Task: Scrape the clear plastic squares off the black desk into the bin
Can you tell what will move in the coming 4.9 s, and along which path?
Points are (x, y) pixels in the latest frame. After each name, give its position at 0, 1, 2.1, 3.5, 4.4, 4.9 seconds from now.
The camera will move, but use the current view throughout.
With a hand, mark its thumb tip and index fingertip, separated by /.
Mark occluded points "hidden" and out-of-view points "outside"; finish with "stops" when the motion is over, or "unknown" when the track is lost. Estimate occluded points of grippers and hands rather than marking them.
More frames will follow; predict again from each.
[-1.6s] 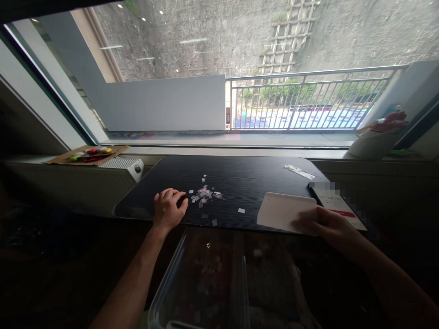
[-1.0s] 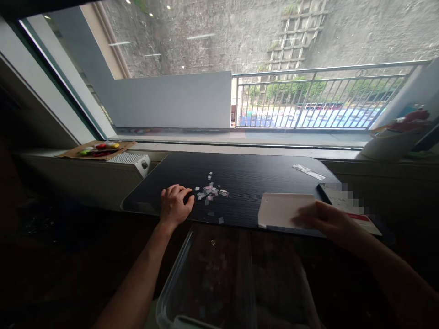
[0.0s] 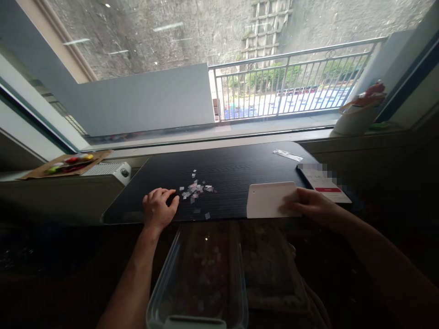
pale pink plastic scraper: (272, 200) (217, 197) (269, 197) (210, 174) (236, 181) (238, 182)
right hand: (281, 205)/(282, 200) (221, 202)/(225, 199) (276, 206)/(274, 203) (221, 178)/(216, 181) (243, 185)/(238, 185) (245, 188)/(240, 188)

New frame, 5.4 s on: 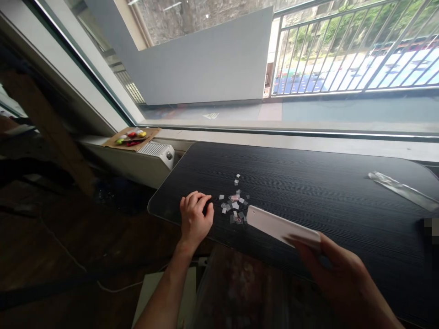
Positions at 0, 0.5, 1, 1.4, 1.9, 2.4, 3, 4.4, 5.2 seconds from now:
pale pink plastic scraper: (283, 228) (287, 235) (286, 246) (283, 257) (291, 236) (290, 228) (273, 234) (300, 235) (329, 239)
clear plastic square: hidden hidden hidden hidden hidden (241, 233) (239, 244) (255, 237) (255, 237)
left hand: (209, 203)/(211, 199) (209, 204)/(212, 199) (209, 204)/(212, 199) (209, 203)/(212, 198) (209, 210)/(214, 205) stops
right hand: (296, 244)/(286, 235) (299, 250)/(291, 241) (297, 260)/(291, 253) (297, 269)/(290, 263) (302, 248)/(294, 240) (297, 241)/(289, 235) (283, 244)/(277, 241) (310, 249)/(302, 239) (334, 257)/(326, 245)

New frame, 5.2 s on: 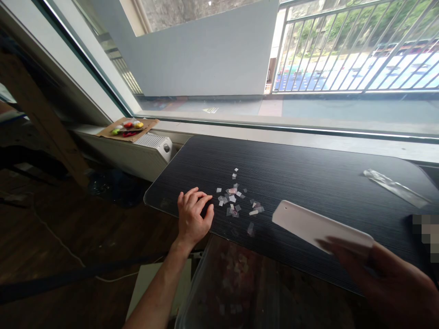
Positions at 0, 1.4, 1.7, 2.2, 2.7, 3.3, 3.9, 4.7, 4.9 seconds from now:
pale pink plastic scraper: (322, 231) (381, 243) (317, 234) (283, 202) (304, 191) (308, 197) (336, 221) (383, 259) (385, 256)
small white plastic strip: hidden (314, 229) (316, 229) (319, 228) (319, 228) (319, 228) (323, 242) (328, 259) (329, 256)
left hand: (209, 204)/(212, 199) (210, 204)/(212, 198) (210, 203)/(212, 198) (209, 204)/(212, 198) (209, 203)/(212, 198) (209, 204)/(211, 198) (216, 211)/(219, 204) (218, 222)/(221, 214) (226, 223)/(229, 214)
right hand: (326, 248)/(319, 237) (378, 258)/(383, 262) (333, 250)/(323, 243) (294, 212)/(286, 209) (312, 203)/(310, 203) (319, 210)/(316, 208) unknown

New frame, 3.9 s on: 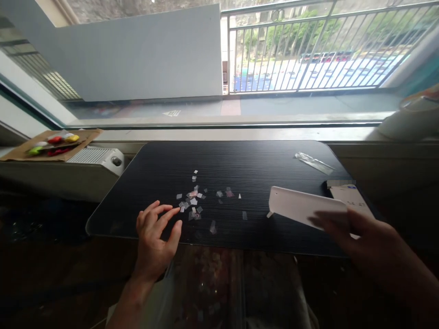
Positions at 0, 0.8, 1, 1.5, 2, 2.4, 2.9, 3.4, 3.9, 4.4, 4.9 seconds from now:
pale pink plastic scraper: (278, 200) (309, 222) (310, 218) (316, 233) (323, 253) (256, 220) (228, 225) (243, 220) (242, 223) (237, 231) (271, 206)
small white plastic strip: (270, 221) (276, 233) (277, 231) (279, 246) hidden hidden hidden hidden hidden hidden hidden
clear plastic square: (213, 227) (213, 227) (213, 227) (213, 227) (213, 227) (213, 227) (213, 230) (212, 234) (207, 235) (206, 237) (204, 240)
left hand: (176, 218)/(179, 211) (180, 229)/(183, 220) (187, 229)/(190, 218) (189, 231)/(192, 219) (188, 230)/(191, 219) (181, 232)/(187, 222) (177, 235)/(184, 224) stops

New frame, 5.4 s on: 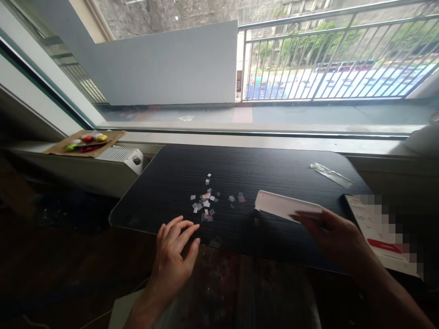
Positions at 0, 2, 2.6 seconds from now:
pale pink plastic scraper: (289, 207) (277, 225) (239, 211)
left hand: (193, 237)/(200, 228) (200, 231)/(205, 217) (195, 238)/(204, 227)
right hand: (299, 217)/(293, 214) (280, 232)/(275, 225) (250, 221)/(243, 219)

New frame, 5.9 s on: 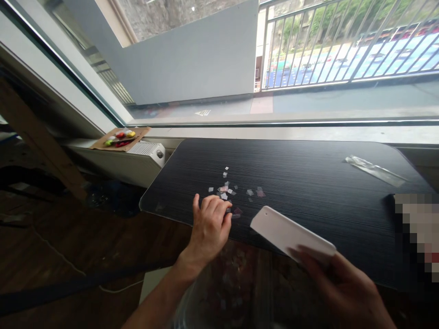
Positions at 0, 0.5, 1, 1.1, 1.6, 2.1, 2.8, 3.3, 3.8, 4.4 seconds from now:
pale pink plastic scraper: (293, 238) (291, 237) (266, 222) (261, 222) (263, 230) (272, 223) (264, 219) (259, 220) (265, 220) (268, 225)
left hand: (226, 213)/(231, 209) (201, 225)/(205, 216) (202, 227)/(207, 217) (202, 228)/(207, 217) (204, 231)/(210, 220) stops
right hand: (305, 253)/(301, 245) (297, 253)/(296, 250) (274, 233)/(272, 229) (268, 232)/(266, 228) (274, 238)/(270, 235) (281, 229)/(276, 227) (271, 228)/(270, 226) (266, 229)/(265, 227) (270, 231)/(269, 227) (280, 235)/(274, 232)

